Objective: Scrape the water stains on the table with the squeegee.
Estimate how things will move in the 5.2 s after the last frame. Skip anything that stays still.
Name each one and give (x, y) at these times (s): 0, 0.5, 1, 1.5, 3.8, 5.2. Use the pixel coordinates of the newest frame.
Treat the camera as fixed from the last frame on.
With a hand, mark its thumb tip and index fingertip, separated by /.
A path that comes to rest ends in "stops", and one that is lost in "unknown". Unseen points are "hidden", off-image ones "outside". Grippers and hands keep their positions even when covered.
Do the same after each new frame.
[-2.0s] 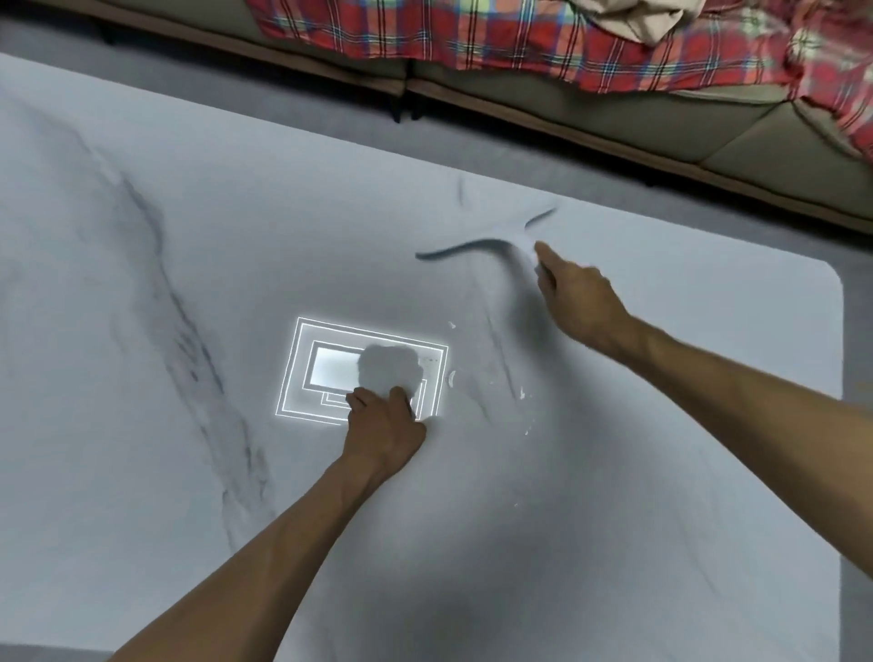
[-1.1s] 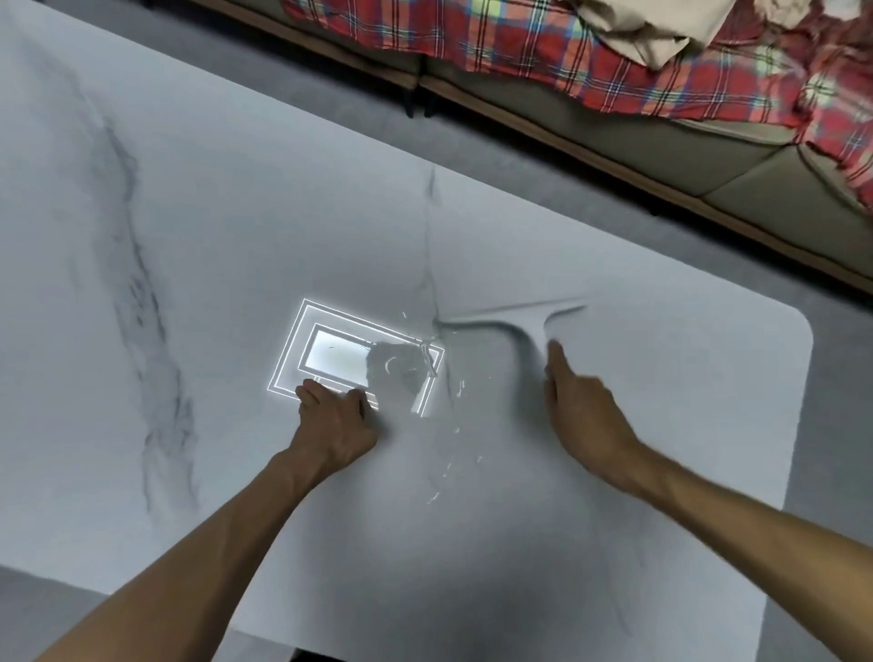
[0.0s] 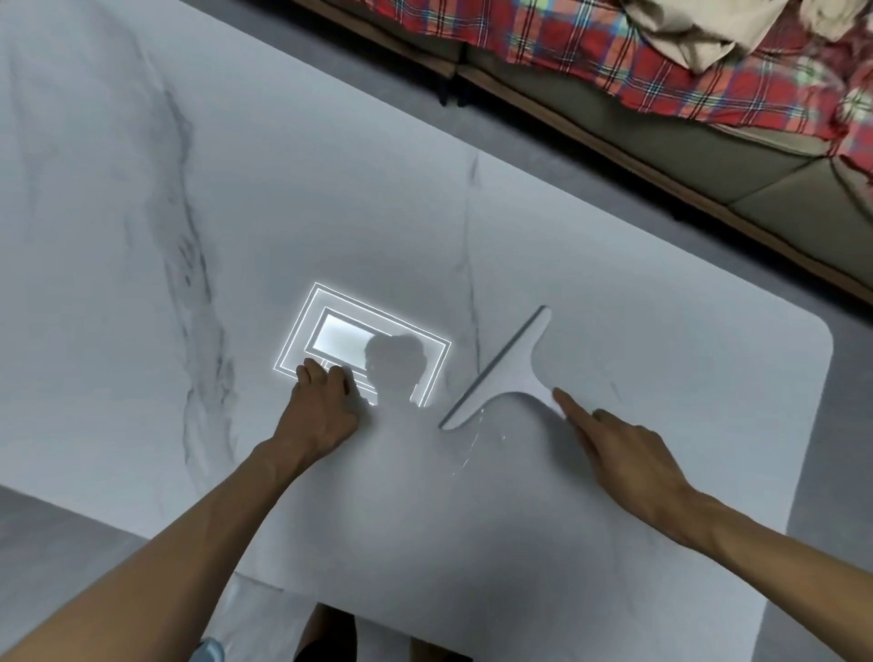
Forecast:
white plastic squeegee: (529, 382) (507, 191) (486, 371) (615, 291) (676, 369) (360, 616)
left hand: (345, 411)/(341, 384) (315, 425)/(316, 407) (334, 416)/(346, 405) (406, 421)/(409, 409) (486, 408)/(477, 394) (282, 580)/(288, 595)
right hand: (584, 433)/(560, 387) (496, 236)/(511, 200) (537, 403)/(511, 367) (646, 318)/(644, 288) (667, 417)/(681, 371) (426, 616)/(382, 592)

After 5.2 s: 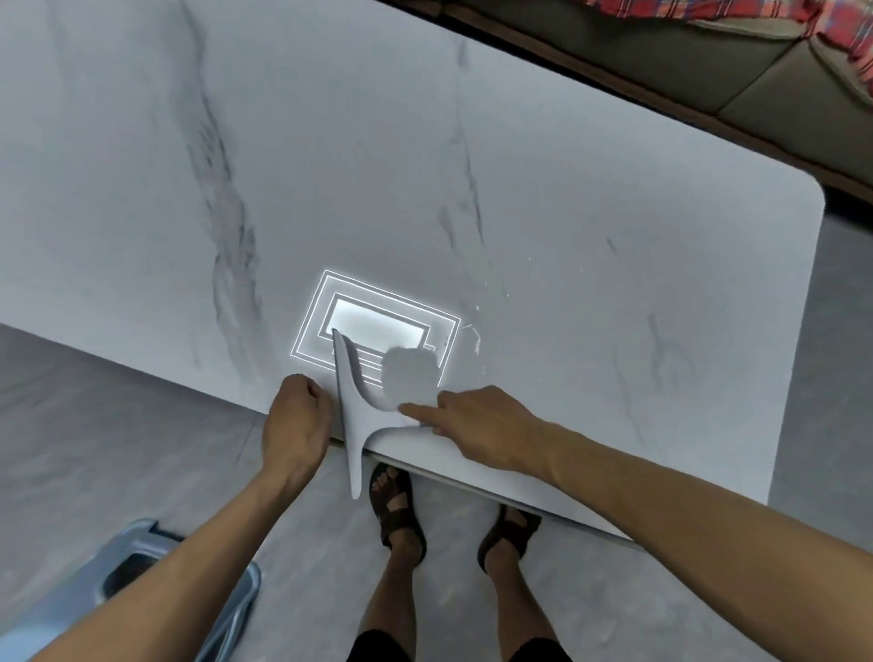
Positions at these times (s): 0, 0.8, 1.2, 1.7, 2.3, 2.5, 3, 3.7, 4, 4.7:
white plastic squeegee: (383, 419) (654, 310) (609, 348) (448, 424) (567, 424) (446, 460) (657, 444) (534, 472) (670, 448) (561, 480)
left hand: (311, 393)/(316, 406) (446, 393)/(432, 382) (425, 365)/(419, 375) (379, 415)/(384, 411) (387, 425)/(393, 405) (386, 426)/(386, 419) (453, 451)/(457, 436) (444, 448)/(452, 433) (501, 466)/(510, 450) (465, 446)/(459, 436)
right hand: (444, 420)/(401, 398) (702, 327)/(679, 309) (655, 366)/(634, 338) (495, 424)/(471, 406) (603, 436)/(576, 412) (488, 462)/(462, 442) (711, 444)/(678, 425) (578, 462)/(548, 451) (718, 446)/(681, 428) (593, 461)/(560, 453)

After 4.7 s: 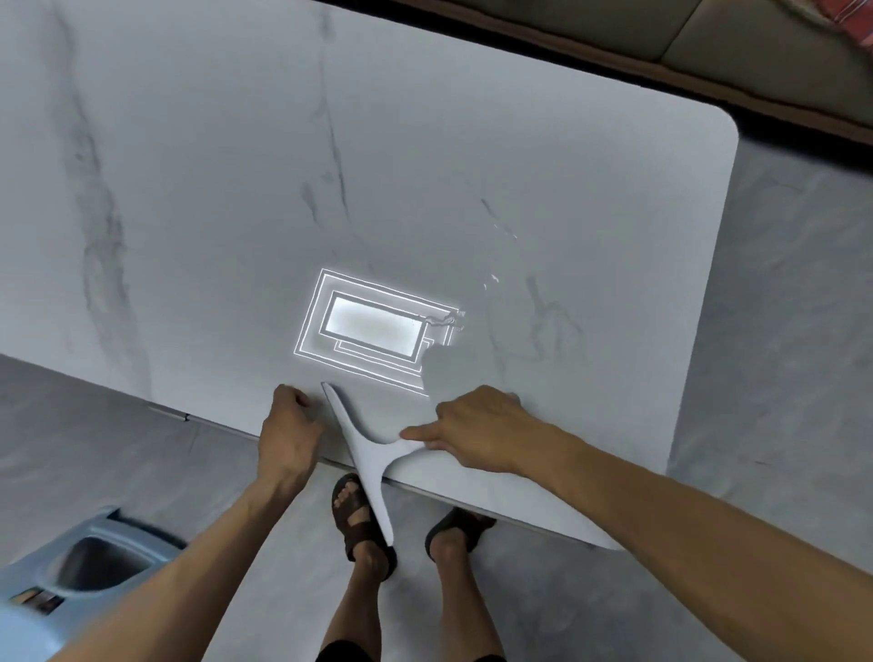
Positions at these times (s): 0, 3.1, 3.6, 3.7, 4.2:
white plastic squeegee: (391, 450) (723, 105) (679, 270) (710, 223) (686, 219)
left hand: (309, 419)/(303, 409) (455, 294)/(452, 289) (465, 288)/(460, 292) (462, 290)/(460, 291) (463, 295)/(459, 291)
right hand: (427, 429)/(397, 423) (733, 113)/(715, 120) (705, 258)/(657, 309) (715, 236)/(687, 269) (689, 245)/(673, 269)

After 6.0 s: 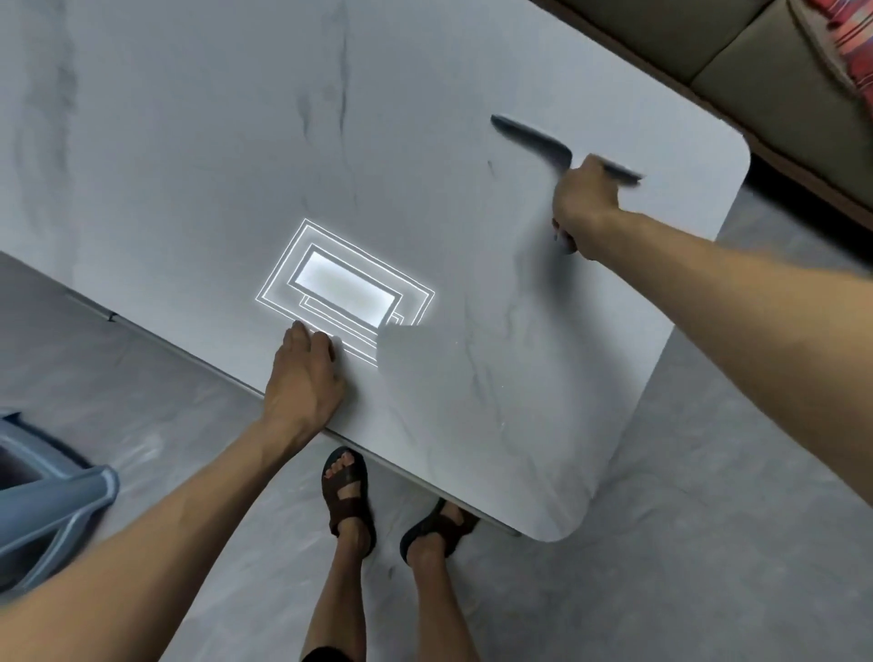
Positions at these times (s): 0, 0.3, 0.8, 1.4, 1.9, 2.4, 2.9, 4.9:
white plastic squeegee: (578, 161) (481, 303) (481, 391) (395, 401) (608, 475) (715, 486) (580, 493) hidden
left hand: (324, 368)/(322, 361) (327, 376)/(326, 365) (309, 370)/(309, 363) (320, 387)/(324, 377) (465, 461)/(459, 449) (475, 460)/(459, 433) (442, 451)/(437, 445) (519, 413)/(506, 380)
right hand: (567, 196)/(570, 168) (522, 344)/(506, 297) (510, 419)/(491, 377) (455, 415)/(427, 389) (663, 492)/(636, 466) (773, 499)/(733, 471) (625, 487)/(587, 463) unknown

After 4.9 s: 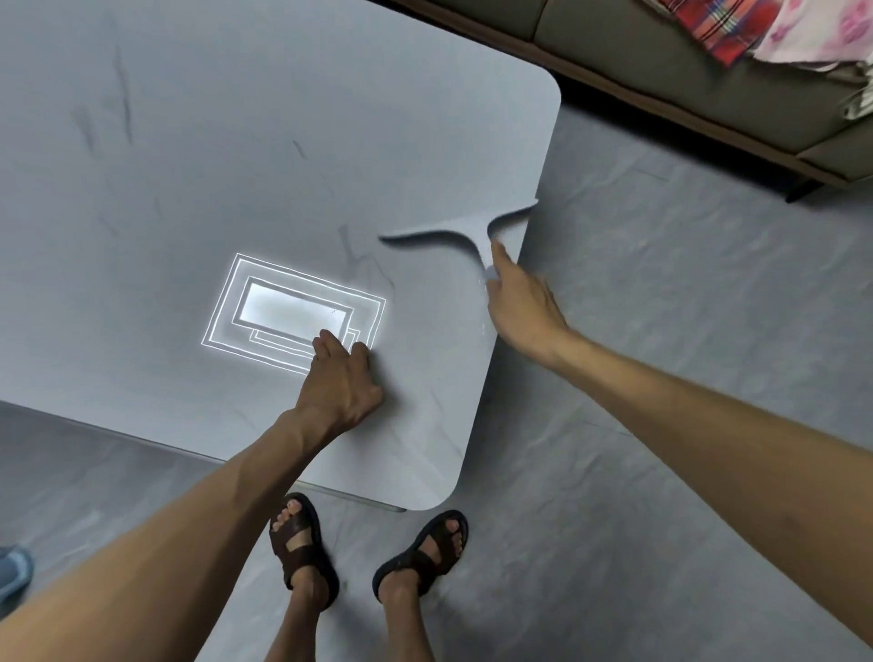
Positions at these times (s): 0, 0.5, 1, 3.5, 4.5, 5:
white plastic squeegee: hidden (566, 381) (496, 215) (486, 365) (466, 467) (598, 340)
left hand: (368, 383)/(357, 354) (362, 382)/(356, 363) (300, 409)/(302, 401) (317, 424)/(311, 404) (386, 512)/(371, 492) (383, 501)/(378, 489)

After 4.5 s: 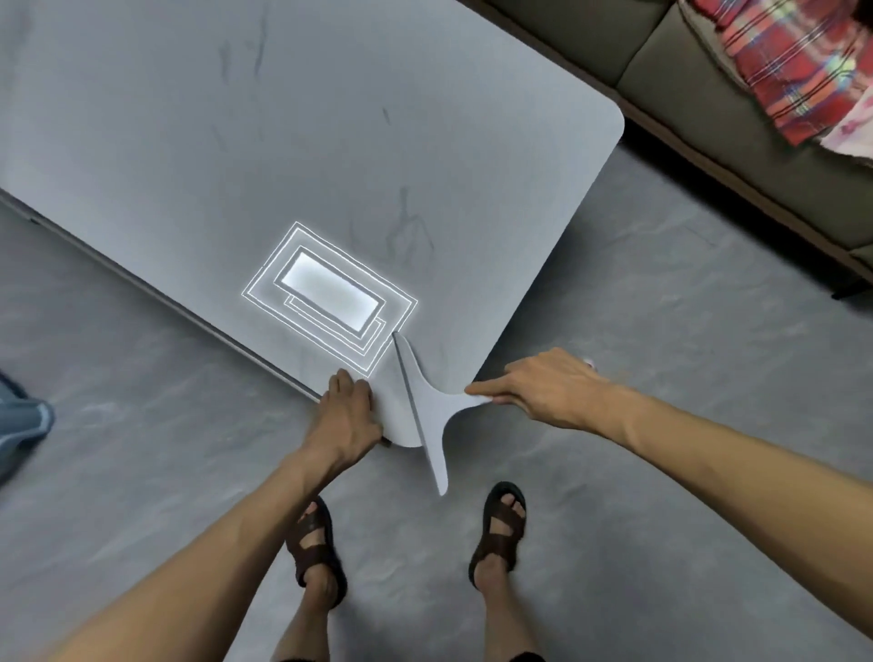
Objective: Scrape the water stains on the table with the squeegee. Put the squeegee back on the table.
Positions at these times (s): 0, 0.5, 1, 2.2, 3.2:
white plastic squeegee: (454, 403) (599, 328) (577, 354) hidden outside
left hand: (374, 432)/(366, 411) (374, 421)/(372, 410) (385, 439)/(381, 450) unknown
right hand: (491, 391)/(464, 381) (633, 321)/(614, 320) (614, 355)/(603, 354) unknown

